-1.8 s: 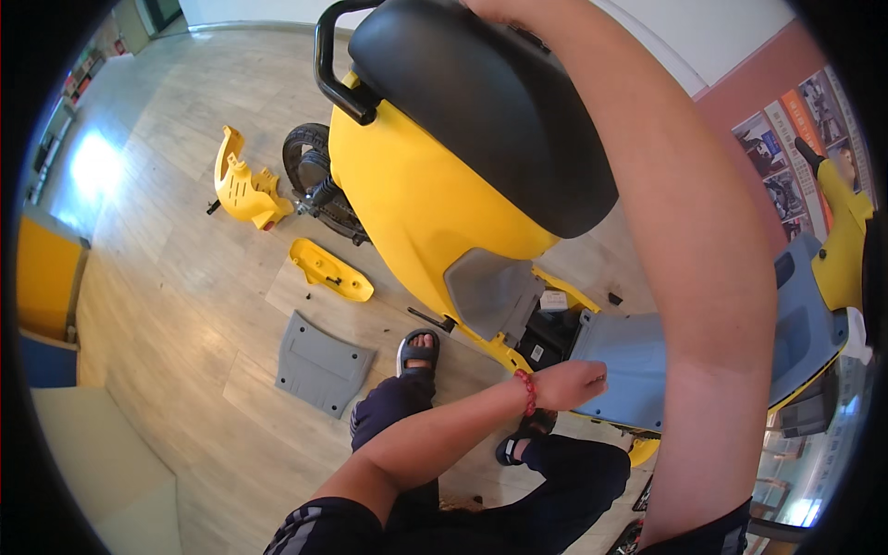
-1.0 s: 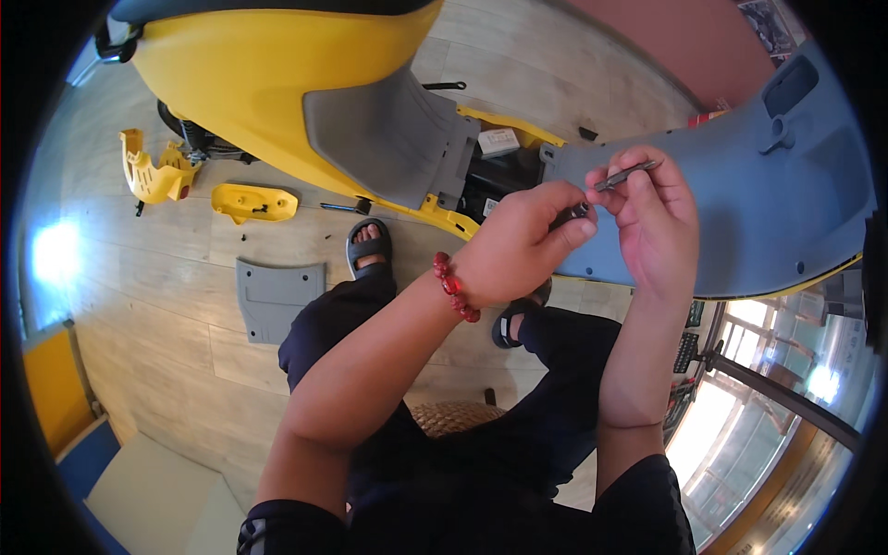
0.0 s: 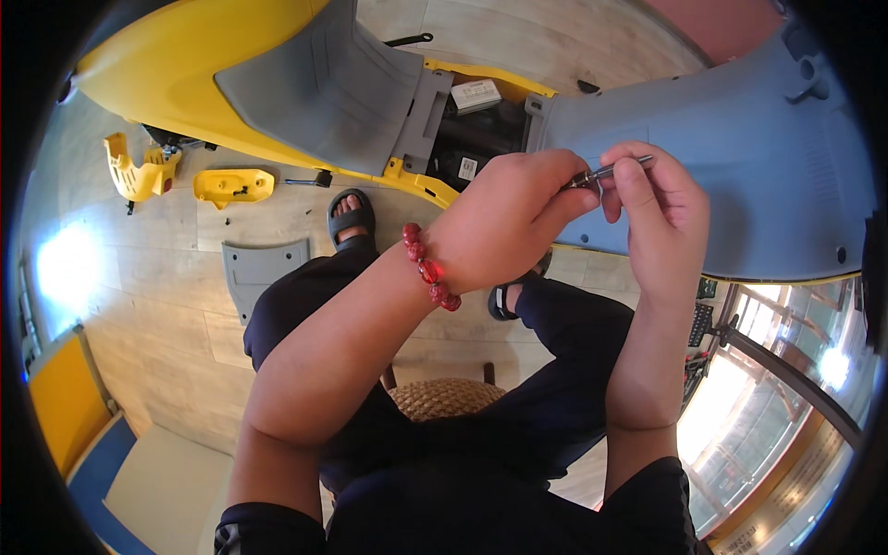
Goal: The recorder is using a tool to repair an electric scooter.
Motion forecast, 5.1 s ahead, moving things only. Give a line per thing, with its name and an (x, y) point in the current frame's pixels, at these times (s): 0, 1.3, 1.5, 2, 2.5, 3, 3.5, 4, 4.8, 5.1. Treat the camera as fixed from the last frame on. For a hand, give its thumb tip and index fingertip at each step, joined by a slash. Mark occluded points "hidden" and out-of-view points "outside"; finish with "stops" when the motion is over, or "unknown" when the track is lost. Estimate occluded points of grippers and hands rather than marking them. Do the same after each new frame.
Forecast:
black screwdriver handle: (572, 183) (582, 179) (582, 181) (555, 162) (605, 126) (492, 169) (485, 170) (481, 169) hidden hidden
metal screwdriver bit: (623, 165) (616, 164) (614, 166) (555, 65) (528, 100) (439, 171) (443, 171) hidden hidden hidden
left hand: (580, 202)/(576, 188) (572, 198)/(554, 190) (571, 199)/(552, 194) (562, 106)/(586, 119) (578, 265)/(574, 256) (520, 321)/(514, 315) (536, 307)/(527, 296) (538, 309)/(527, 291) (529, 299)/(517, 282) (526, 298)/(516, 287)
right hand: (612, 165)/(607, 156) (610, 159)/(598, 175) (609, 156)/(591, 163) (579, 161)/(532, 153) (616, 132)/(611, 132) (493, 173)/(507, 175) (484, 170)/(500, 175) (479, 168)/(493, 182) (477, 180)/(489, 180) (480, 172)/(482, 171)

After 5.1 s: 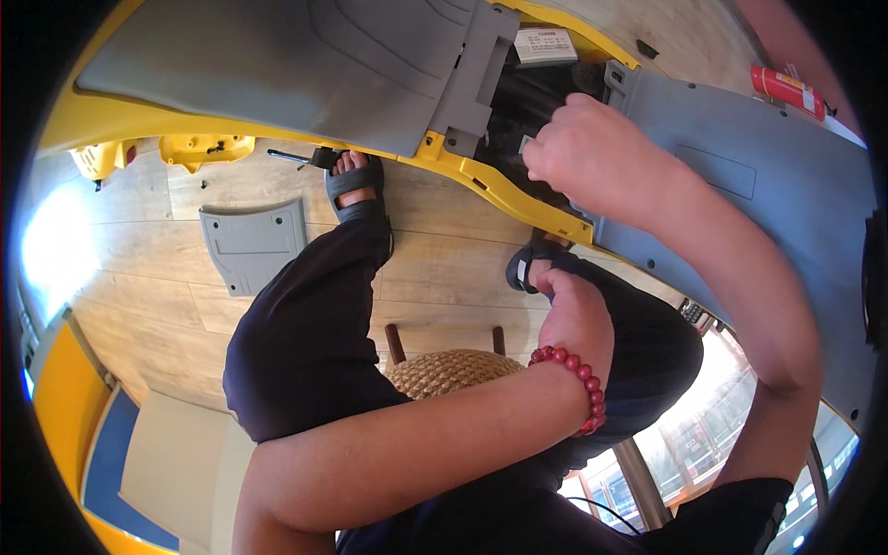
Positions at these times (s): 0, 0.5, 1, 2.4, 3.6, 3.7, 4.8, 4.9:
black screwdriver handle: hidden (519, 151) hidden (517, 158) (545, 147) (666, 151) (749, 204) (741, 205)
metal screwdriver bit: hidden hidden hidden hidden (503, 140) (598, 100) (708, 150) (697, 160)
left hand: (576, 322)/(564, 303) (571, 321)/(559, 298) (571, 327)/(562, 300) (565, 322)/(558, 307) (572, 320)/(563, 309) (575, 325)/(566, 314) (565, 339)/(556, 321) (562, 335)/(553, 322)
right hand: (551, 168)/(552, 165) (525, 167)/(549, 161) (538, 150)/(527, 146) (518, 166)/(548, 170) (556, 153)/(573, 153) (662, 160)/(662, 158) (757, 209)/(761, 201) (751, 205)/(751, 197)

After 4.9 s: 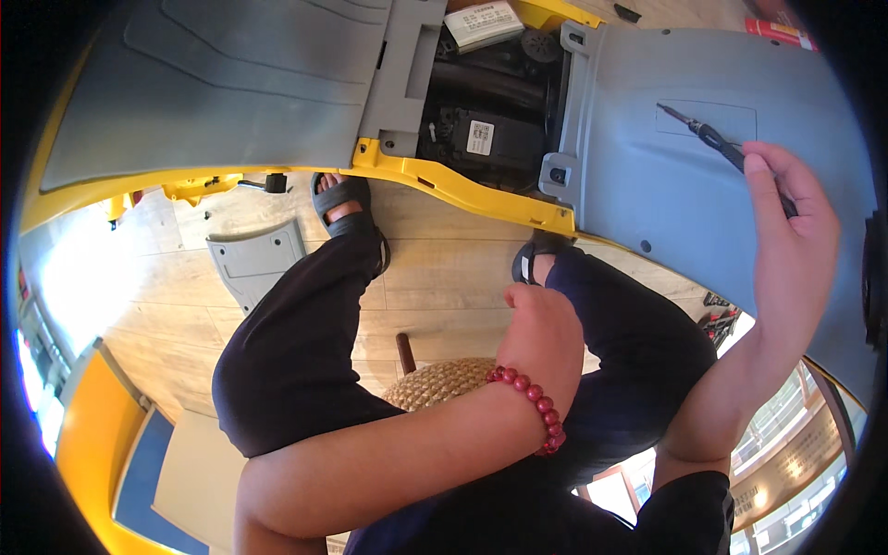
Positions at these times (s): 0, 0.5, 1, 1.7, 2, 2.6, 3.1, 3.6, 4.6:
black screwdriver handle: (738, 160) (710, 135) (611, 69) (588, 68) (582, 74) (591, 69) (588, 67) (571, 56) (581, 66)
metal screwdriver bit: (673, 114) (641, 93) (562, 71) hidden hidden hidden hidden hidden hidden
left hand: (551, 337)/(541, 324) (554, 329)/(545, 320) (593, 332)/(583, 311) (590, 336)/(578, 308) (588, 343)/(581, 309) (587, 337)/(575, 309) (588, 345)/(578, 316) (578, 345)/(571, 317) (576, 366)/(578, 332)
right hand: (750, 157)/(750, 149) (717, 134)/(716, 119) (620, 57)/(621, 56) (598, 52)/(598, 50) (591, 57)/(594, 65) (604, 53)/(599, 60) (592, 49)/(624, 73) (590, 57)/(604, 44) (592, 54)/(606, 48)

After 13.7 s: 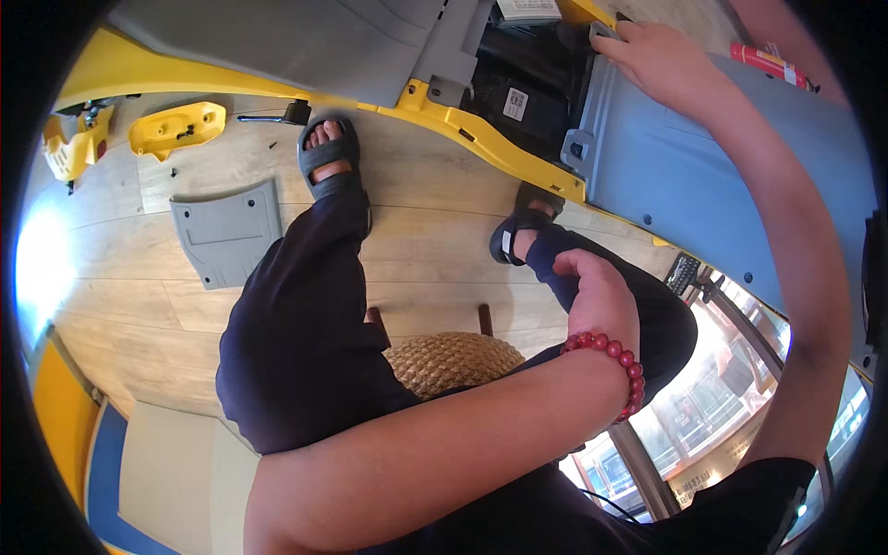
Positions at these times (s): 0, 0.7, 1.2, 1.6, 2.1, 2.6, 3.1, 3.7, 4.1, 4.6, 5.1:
black screwdriver handle: (588, 50) (602, 47) (601, 52) (602, 42) (601, 41) (601, 36) (614, 45) (654, 57) (642, 339) (637, 343) (655, 325)
right hand: (618, 58)/(606, 39) (613, 32)/(613, 42) (601, 32)/(625, 30) (600, 7)/(604, 42) (619, 36)/(632, 32) (611, 16)/(639, 37) (628, 27)/(642, 39) (683, 68)/(671, 100) (651, 357)/(627, 352) (642, 349)/(618, 348) (662, 344)/(643, 338)

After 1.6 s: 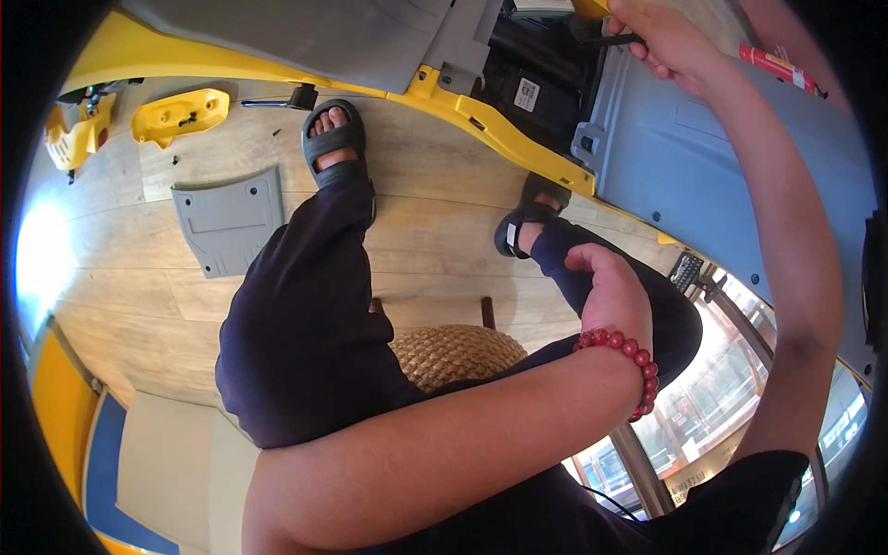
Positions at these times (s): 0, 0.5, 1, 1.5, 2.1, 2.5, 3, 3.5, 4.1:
black screwdriver handle: (619, 39) (618, 38) (618, 33) (631, 42) (672, 56) (649, 338) (645, 343) (665, 325) (680, 202)
metal screwdriver bit: hidden hidden hidden hidden hidden hidden hidden (683, 275) (696, 131)
right hand: (618, 4)/(622, 39) (637, 34)/(649, 31) (630, 14)/(656, 36) (646, 25)/(658, 38) (701, 69)/(687, 100) (658, 357)/(634, 351) (649, 349)/(626, 347) (670, 344)/(652, 337) (665, 237)/(646, 220)

